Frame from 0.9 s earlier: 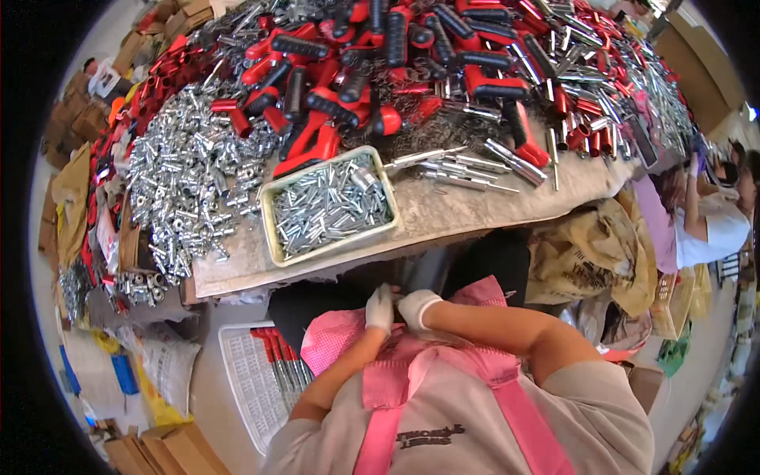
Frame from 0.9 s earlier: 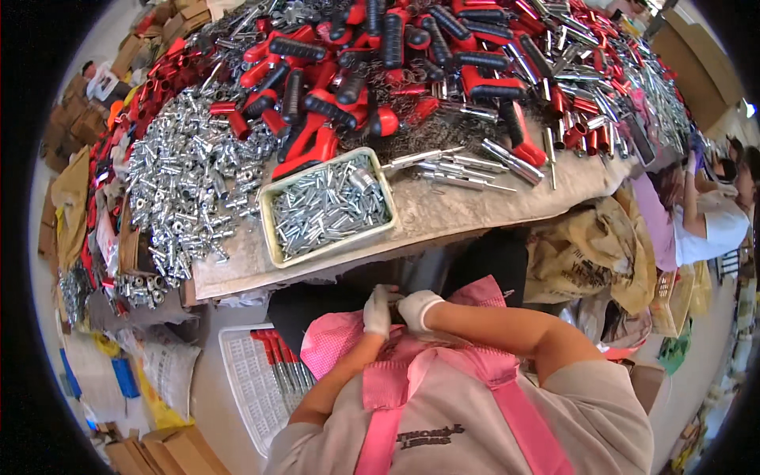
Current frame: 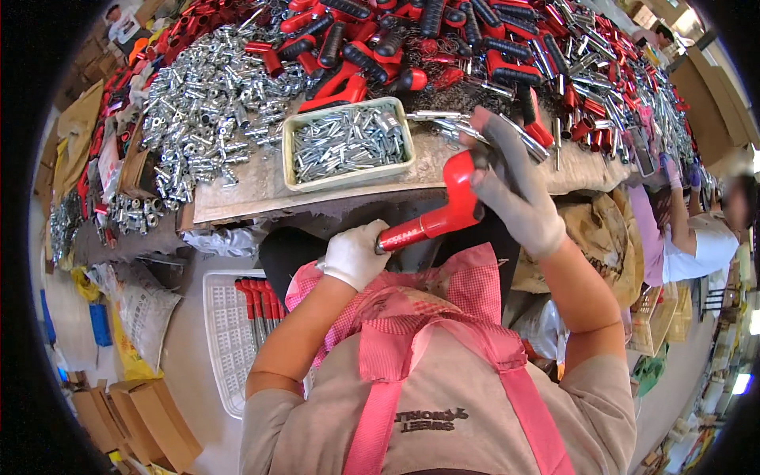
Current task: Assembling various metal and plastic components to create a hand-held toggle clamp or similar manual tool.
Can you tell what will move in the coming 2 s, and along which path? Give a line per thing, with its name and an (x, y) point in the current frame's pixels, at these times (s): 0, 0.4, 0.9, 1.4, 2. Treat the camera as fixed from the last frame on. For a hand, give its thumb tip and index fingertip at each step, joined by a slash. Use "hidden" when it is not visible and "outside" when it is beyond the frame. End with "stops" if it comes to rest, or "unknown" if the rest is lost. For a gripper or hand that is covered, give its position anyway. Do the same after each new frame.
red and black pistol-grip tool with metal barrel: (430, 224) (405, 206) (425, 236) (370, 142) (374, 181)
left hand: (392, 249)/(386, 233) (387, 239)/(373, 228) (367, 239)/(371, 227) (364, 206)/(337, 168) (372, 209)/(386, 206)
right hand: (475, 176)/(465, 140) (484, 224)/(468, 185) (455, 227)/(440, 245) (403, 125)/(420, 70) (394, 102)/(369, 105)

